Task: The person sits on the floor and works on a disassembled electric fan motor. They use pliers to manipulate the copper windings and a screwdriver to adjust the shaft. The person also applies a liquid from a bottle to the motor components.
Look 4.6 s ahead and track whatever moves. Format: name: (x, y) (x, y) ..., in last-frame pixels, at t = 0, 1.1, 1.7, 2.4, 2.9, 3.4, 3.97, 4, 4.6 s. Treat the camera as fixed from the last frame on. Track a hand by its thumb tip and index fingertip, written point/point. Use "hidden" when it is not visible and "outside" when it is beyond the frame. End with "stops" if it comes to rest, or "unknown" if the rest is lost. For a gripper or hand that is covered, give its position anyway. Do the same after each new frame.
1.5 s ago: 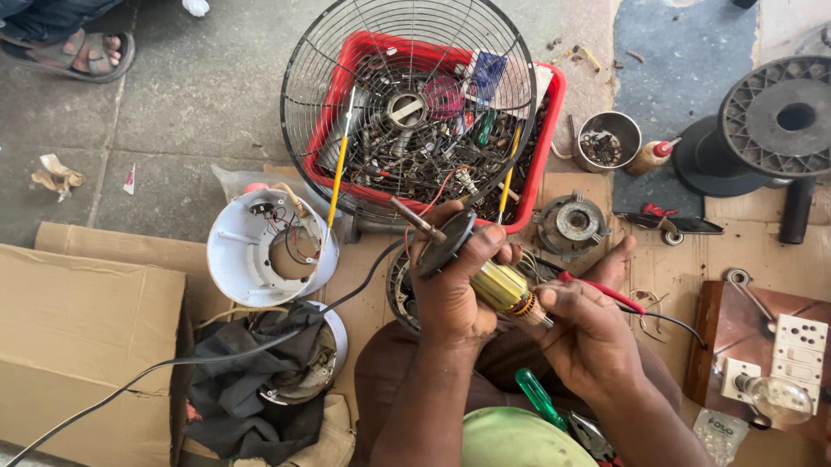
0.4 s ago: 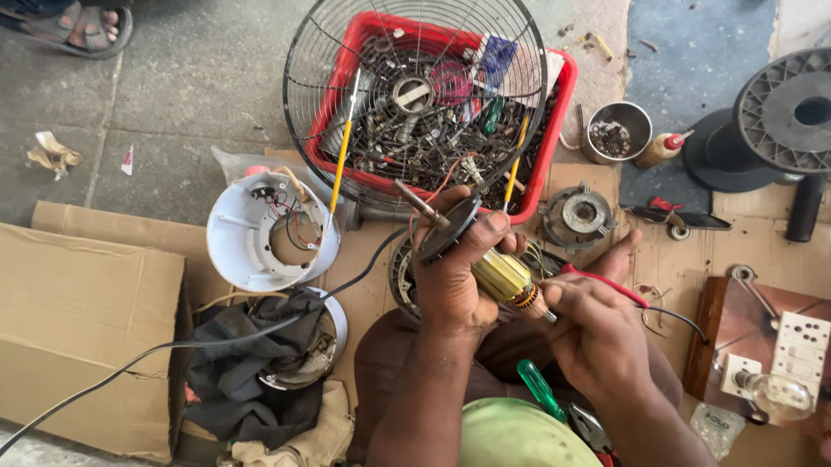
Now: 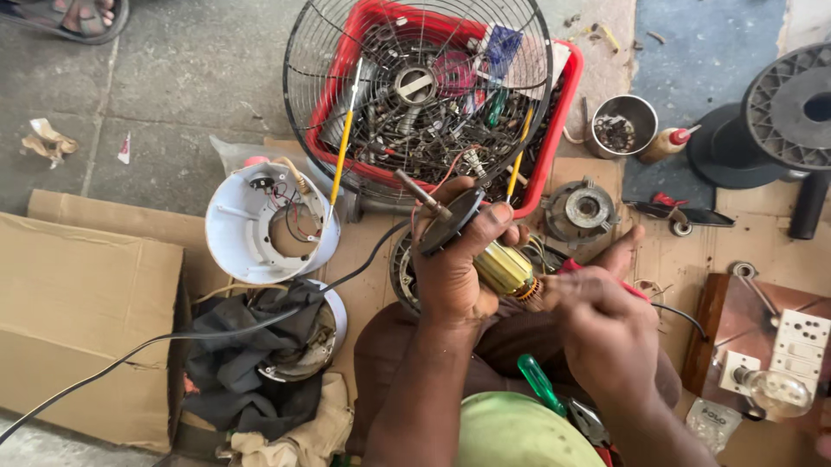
motor rotor with yellow core and black fan disc: (496, 263) (507, 252) (502, 244) (504, 249) (500, 241) (501, 249) (514, 265) (515, 263) (508, 255)
small thin metal scraping blade: (543, 276) (557, 259) (551, 260) (551, 268) (565, 261) (552, 269) (564, 280) stops
left hand: (501, 214)/(472, 182) (519, 194)/(497, 205) (511, 192)/(496, 197) (514, 197)/(496, 194) (507, 191)/(490, 195) (506, 200)/(488, 202) (525, 212)/(501, 216) (527, 212)/(503, 218) (518, 206)/(498, 211)
right hand: (562, 295)/(559, 290) (567, 275)/(569, 280) (571, 279)/(568, 276) (569, 291)/(557, 283) (558, 271)/(561, 268) (555, 282)/(554, 276) (557, 300)/(563, 292) (558, 296)/(564, 288) (553, 295)/(555, 294)

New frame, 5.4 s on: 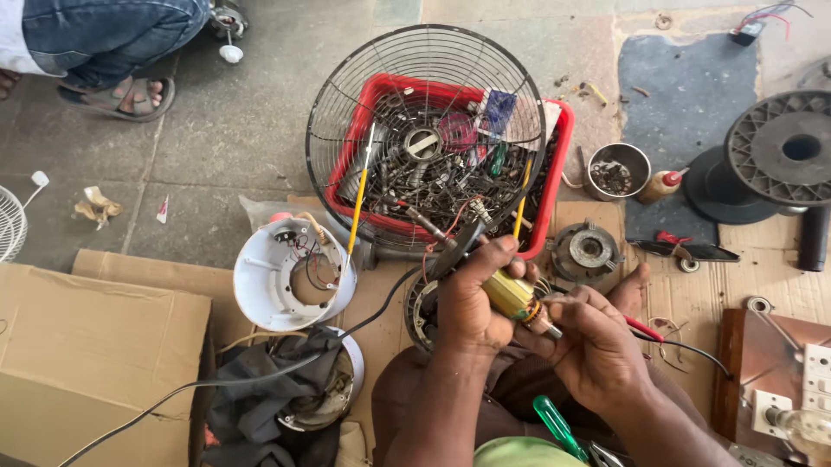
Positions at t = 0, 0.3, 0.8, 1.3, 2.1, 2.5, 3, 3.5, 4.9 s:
motor rotor with yellow core and black fan disc: (501, 289) (541, 260) (507, 282) (498, 281) (487, 282) (482, 278) (465, 279) (449, 260) (449, 269)
small thin metal scraping blade: (551, 298) (551, 294) (553, 285) (542, 285) (540, 284) hidden hidden hidden hidden
left hand: (508, 235)/(490, 243) (552, 254)/(530, 197) (512, 230)/(492, 236) (502, 231)/(484, 236) (490, 238)/(477, 237) (481, 239)/(470, 239) (471, 239)/(461, 242) (422, 207)/(440, 230) (453, 225)/(442, 231)
right hand: (564, 299)/(569, 302) (585, 309)/(591, 308) (582, 298)/(582, 306) (554, 318)/(558, 321) (548, 291)/(548, 289) (537, 295)/(535, 297) (531, 292)/(534, 287) (537, 300)/(549, 292) (514, 314)/(520, 312)

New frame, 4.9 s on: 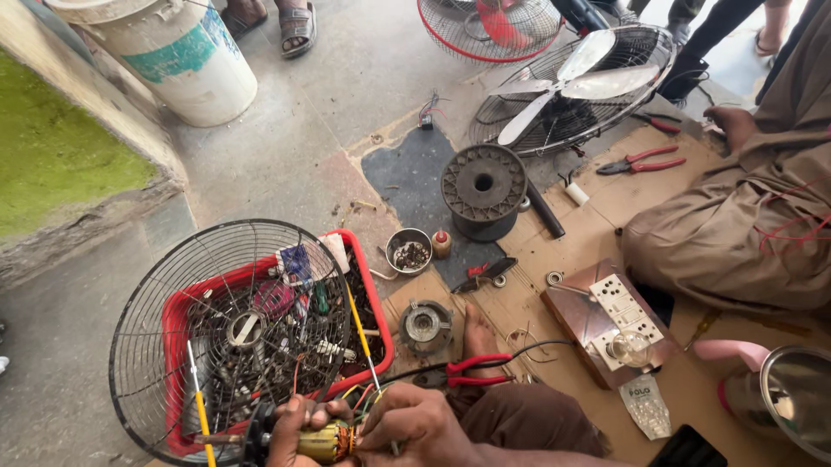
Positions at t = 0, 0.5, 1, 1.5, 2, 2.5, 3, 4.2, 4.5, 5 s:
motor rotor with yellow core and black fan disc: (312, 442) (319, 443) (331, 434) (326, 428) (345, 432) (345, 431) (340, 437) (381, 432) (398, 450) outside
small thin metal scraping blade: hidden hidden (372, 404) (383, 401) (394, 398) (398, 400) (392, 399) hidden hidden hidden
left hand: (292, 399)/(285, 412) (298, 401)/(289, 410) (314, 403)/(300, 405) (290, 392)/(298, 379) (329, 388)/(318, 410) (331, 387)/(315, 401) (329, 391)/(315, 402) (379, 395)/(361, 401) (400, 411)/(377, 412) (395, 450)/(373, 427)
right hand: (370, 454)/(375, 447) (375, 417)/(378, 415) (380, 408)/(379, 409) (395, 433)/(382, 420) (413, 406)/(412, 412) (407, 418)/(395, 416) (416, 405)/(405, 407) (409, 458)/(400, 421) outside outside

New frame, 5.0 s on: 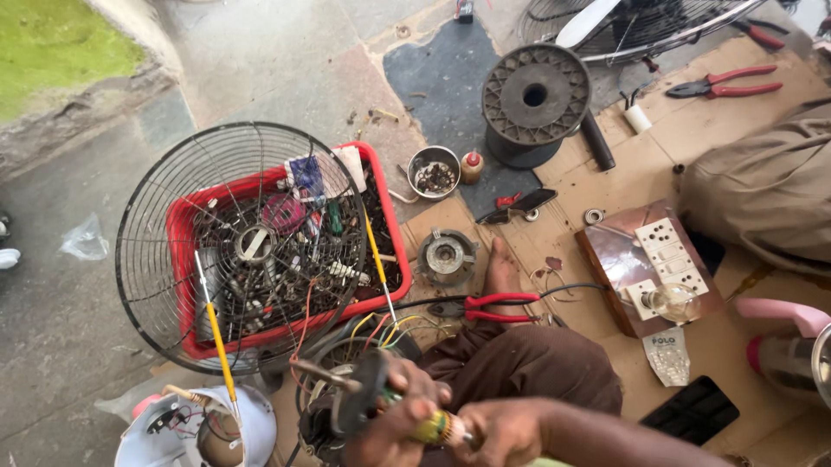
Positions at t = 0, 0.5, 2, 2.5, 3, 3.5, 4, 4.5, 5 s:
motor rotor with yellow core and black fan disc: (410, 415) hidden outside outside outside outside stops
oil squeeze bottle with red cap: (471, 167) (471, 167) hidden (531, 265) (422, 366) (411, 378) (431, 370) (441, 368) (470, 362)
left hand: (422, 397)/(398, 369) (347, 343)/(339, 310) outside outside outside outside outside stops
right hand: outside/(490, 454) (525, 283)/(523, 283) unknown

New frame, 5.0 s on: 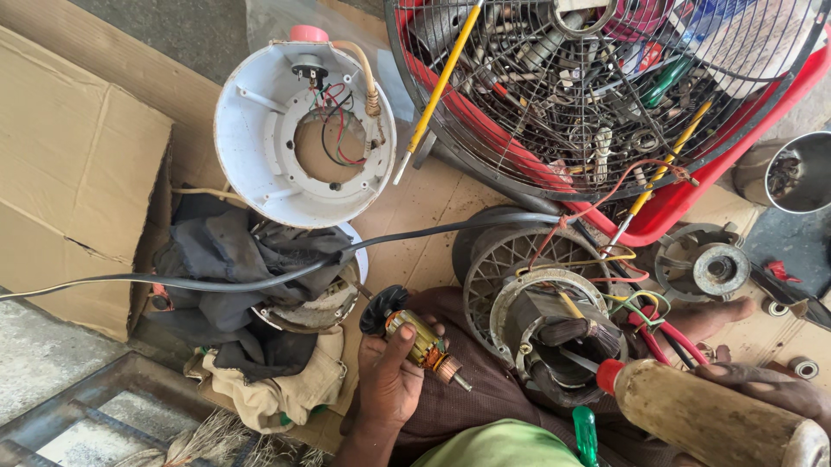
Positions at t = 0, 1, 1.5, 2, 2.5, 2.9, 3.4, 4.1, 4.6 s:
motor rotor with yellow core and black fan disc: (414, 337) (414, 342) (413, 340) (413, 337) (413, 338) (412, 339) (412, 339) (388, 365) (518, 458)
oil squeeze bottle with red cap: (706, 415) (687, 427) (684, 426) (687, 426) (696, 428) (699, 427) (695, 422) (762, 370) outside
left hand: (406, 330)/(407, 302) (406, 333)/(414, 308) (404, 332)/(414, 314) (404, 332)/(414, 311) (405, 332)/(417, 318) (404, 334)/(418, 324) (405, 333)/(413, 309) (364, 389)/(401, 336) outside/(451, 343)
right hand: (769, 438)/(748, 388) (774, 444)/(735, 407) (771, 441)/(744, 412) (762, 443)/(735, 408) (750, 443)/(728, 402) (742, 444)/(722, 395) (729, 446)/(719, 389) (785, 414)/(772, 350) outside

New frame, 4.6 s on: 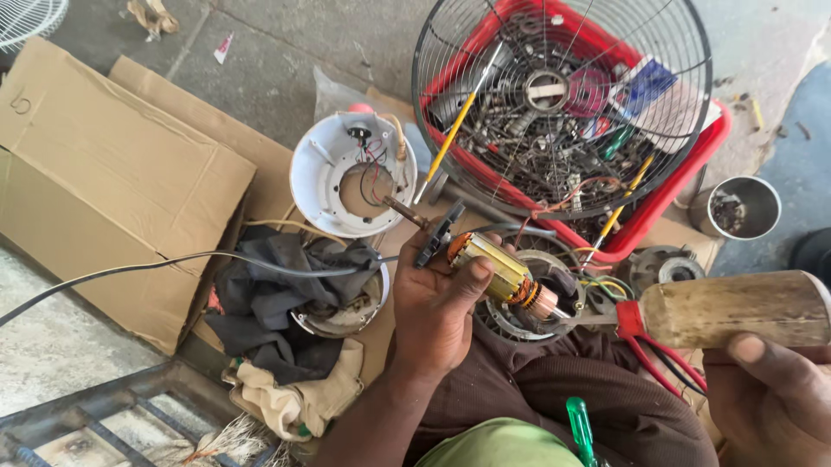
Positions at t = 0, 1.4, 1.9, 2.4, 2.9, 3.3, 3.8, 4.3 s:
motor rotor with yellow core and black fan disc: (491, 267) (486, 263) (491, 264) (494, 267) (496, 266) (541, 279) (491, 275) (478, 266)
oil squeeze bottle with red cap: (725, 311) (731, 314) (723, 300) (692, 296) (733, 310) (733, 349) (689, 346) (690, 343)
left hand: (482, 267)/(456, 217) (477, 265)/(438, 215) (483, 270)/(445, 217) (491, 272)/(447, 221) (506, 280)/(455, 224) (550, 308)/(497, 231) (520, 273)/(490, 218) (494, 290)/(478, 244)
right hand: (749, 342)/(753, 312) (745, 337)/(751, 319) (741, 326)/(750, 296) (714, 324)/(729, 288) (782, 328)/(756, 322) (774, 363)/(755, 347) (723, 362)/(682, 327) (726, 361)/(682, 325)

